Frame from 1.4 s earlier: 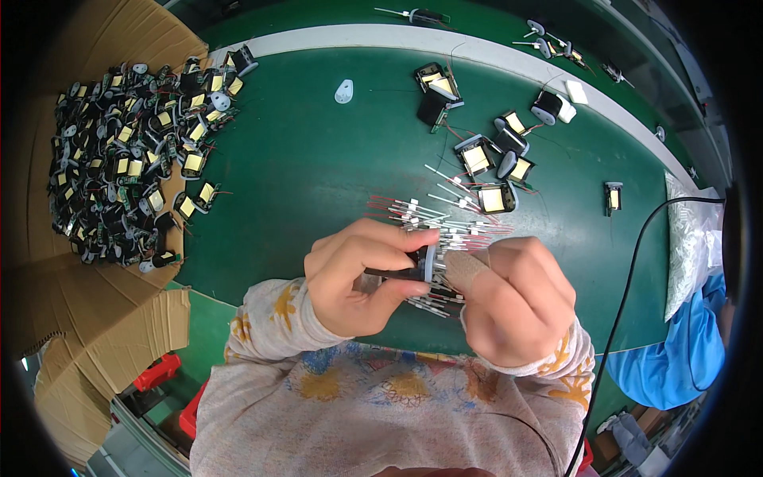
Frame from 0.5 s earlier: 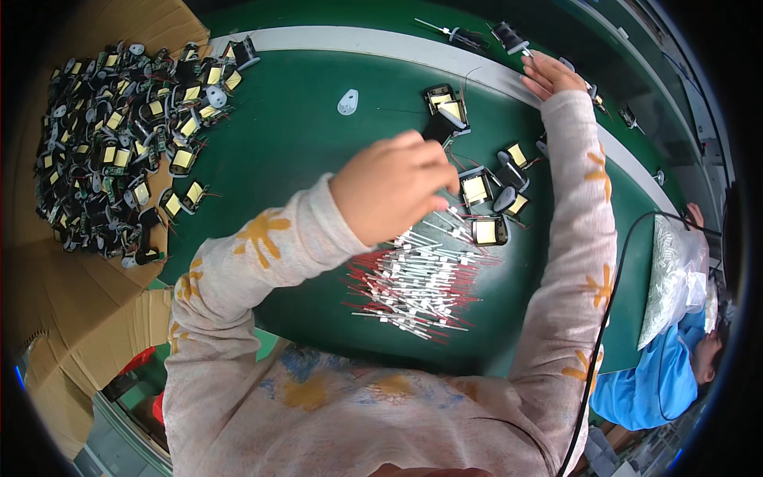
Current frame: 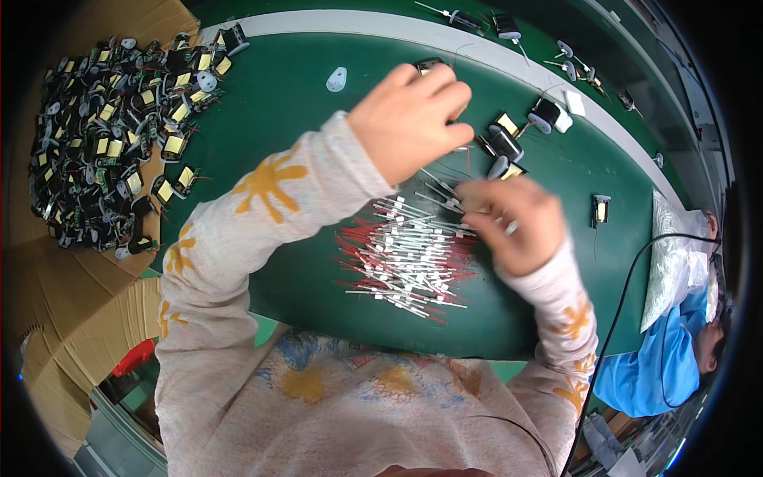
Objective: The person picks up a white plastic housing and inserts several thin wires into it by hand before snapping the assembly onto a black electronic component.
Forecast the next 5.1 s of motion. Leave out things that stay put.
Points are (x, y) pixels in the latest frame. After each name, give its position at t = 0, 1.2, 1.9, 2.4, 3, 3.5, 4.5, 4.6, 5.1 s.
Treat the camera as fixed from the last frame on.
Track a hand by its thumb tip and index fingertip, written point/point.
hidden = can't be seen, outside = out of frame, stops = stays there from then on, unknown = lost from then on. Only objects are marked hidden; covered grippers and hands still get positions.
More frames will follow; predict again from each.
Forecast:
black component with grey cap: hidden (384, 274) (394, 244) (399, 255) (396, 249) (395, 256) stops
white stem with red wires: hidden (460, 238) (497, 290) (471, 287) (454, 293) (448, 310) (459, 308) (458, 305) (447, 313)
left hand: (435, 145)/(451, 136) (386, 325)/(405, 260) (418, 270)/(404, 221) (411, 268)/(404, 230) (404, 250)/(399, 230) (409, 258)/(396, 234) (398, 254)/(398, 236) (396, 252)/(402, 237) (398, 260)/(394, 240)
right hand: (484, 208)/(478, 183) (441, 257)/(449, 222) (475, 295)/(497, 270) (457, 294)/(482, 275) (446, 291)/(461, 280) (451, 306)/(466, 302) (454, 310)/(471, 296) (452, 314)/(469, 301) (448, 313)/(465, 307)

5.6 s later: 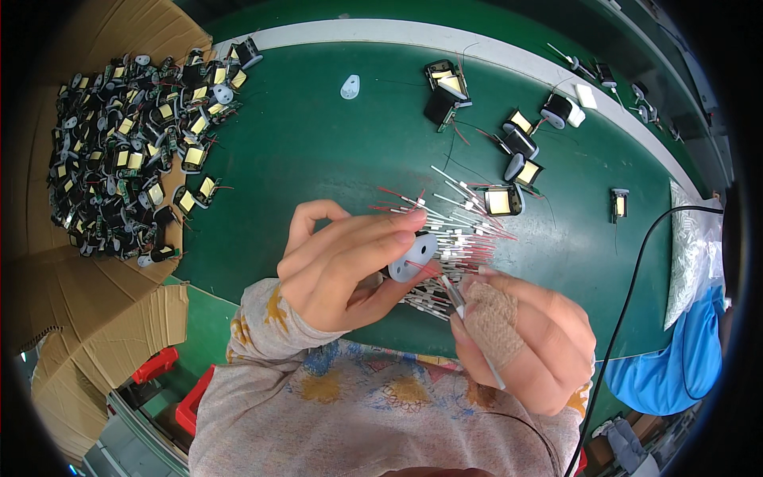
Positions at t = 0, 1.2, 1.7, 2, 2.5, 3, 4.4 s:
black component with grey cap: (410, 258) (422, 256) (404, 251) (412, 267) (421, 221) (503, 20) (503, 20)
black component with grey cap: (440, 106) (440, 106) (440, 106) (440, 106) (440, 106) (455, 100) (400, 269)
white stem with red wires: (461, 311) (428, 285) (446, 258) (445, 269) (458, 221) (521, 33) (521, 33)
left hand: (418, 265)/(405, 235) (421, 259)/(419, 233) (424, 280)/(398, 247) (429, 284)/(407, 263) (436, 255)/(411, 211) (443, 126)/(463, 80) (405, 308)/(423, 262)
right hand: (462, 311)/(479, 311) (448, 323)/(450, 303) (477, 289)/(467, 260) (473, 307)/(460, 266) (474, 231)/(467, 221) (525, 37)/(529, 31) (502, 247)/(507, 190)

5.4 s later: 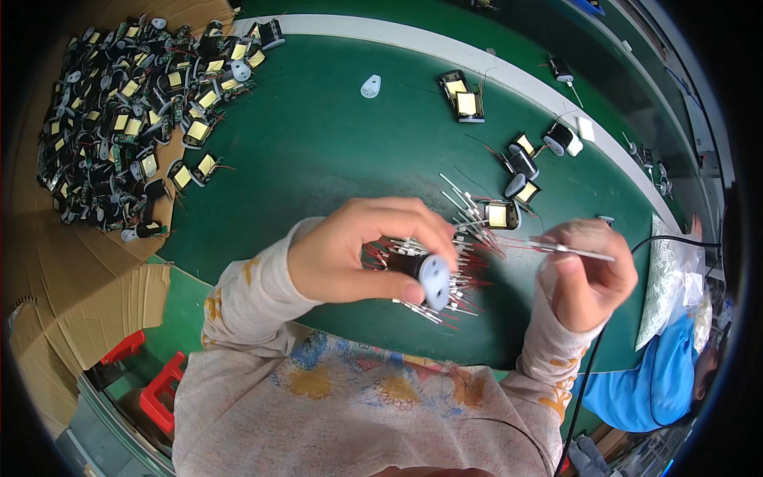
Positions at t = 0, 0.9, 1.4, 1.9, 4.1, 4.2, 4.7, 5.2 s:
black component with grey cap: (423, 277) (452, 267) (456, 260) (460, 260) (470, 283) (483, 246) (539, 46) (567, 67)
white stem with red wires: (560, 248) (553, 282) (530, 298) (548, 291) (514, 293) (542, 262) (563, 60) (582, 73)
left hand: (422, 311)/(448, 266) (443, 291)/(453, 246) (437, 272)/(443, 242) (425, 263)/(449, 240) (444, 287)/(428, 266) (448, 260)/(434, 232) (460, 105)/(457, 69) (460, 104)/(463, 86)
right hand: (545, 252)/(558, 243) (509, 299)/(526, 280) (491, 319)/(508, 301) (486, 311)/(508, 284) (475, 291)/(475, 268) (488, 261)/(488, 236) (569, 66)/(554, 61) (511, 178)/(509, 144)

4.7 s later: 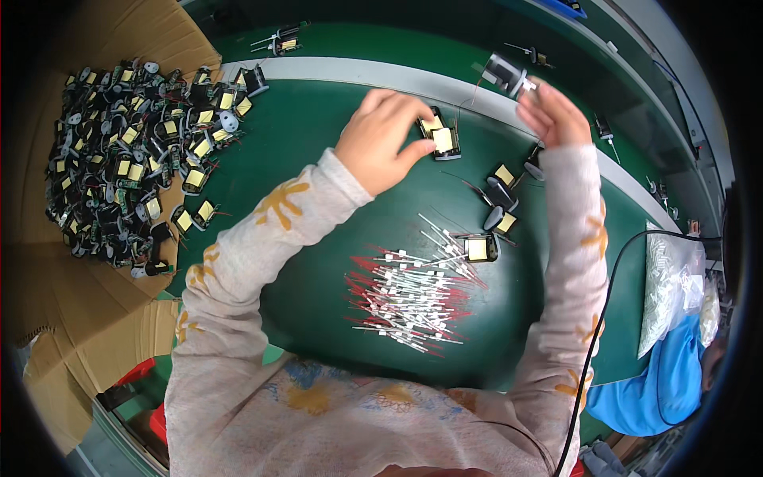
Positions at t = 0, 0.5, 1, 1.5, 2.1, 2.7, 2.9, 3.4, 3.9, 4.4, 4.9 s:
black component with grey cap: (504, 75) (516, 108) stops
black component with grey cap: (444, 141) (428, 135) (377, 223) (395, 316) (395, 311) (410, 305) (408, 310) (405, 308) (402, 308) stops
white stem with red wires: (529, 86) (534, 111) stops
white stem with red wires: hidden hidden (445, 266) (449, 295) (521, 306) (481, 335) (474, 335) (457, 350) (456, 351) (451, 351) (444, 352)
left hand: (431, 145)/(424, 109) (427, 148)/(430, 129) (378, 246)/(384, 203) (397, 354)/(418, 316) (392, 348)/(415, 307) (417, 326)/(415, 287) (413, 321)/(421, 292) (413, 313)/(414, 290) (412, 312)/(406, 291) (382, 294)/(401, 292) (406, 307)/(402, 291)
right hand: (541, 86)/(528, 81) (483, 213)/(478, 181) (462, 265)/(444, 239) (450, 308)/(458, 260) (514, 313)/(525, 296) (463, 342)/(483, 325) (459, 340)/(482, 323) (456, 354)/(473, 340) (452, 356)/(470, 343) (449, 355)/(466, 343) (444, 353)/(456, 351)

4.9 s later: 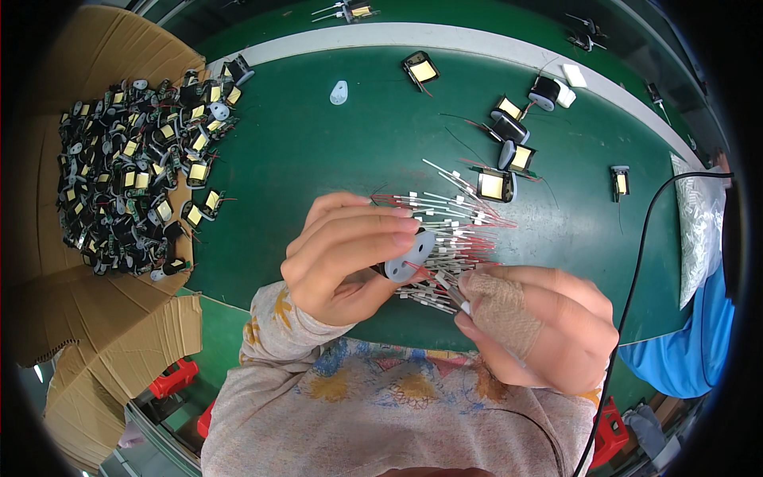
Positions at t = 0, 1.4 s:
white stem with red wires: (465, 305) (437, 269)
left hand: (419, 260)/(406, 237) (421, 285)/(399, 261)
right hand: (467, 308)/(476, 301) (472, 300)/(452, 266)

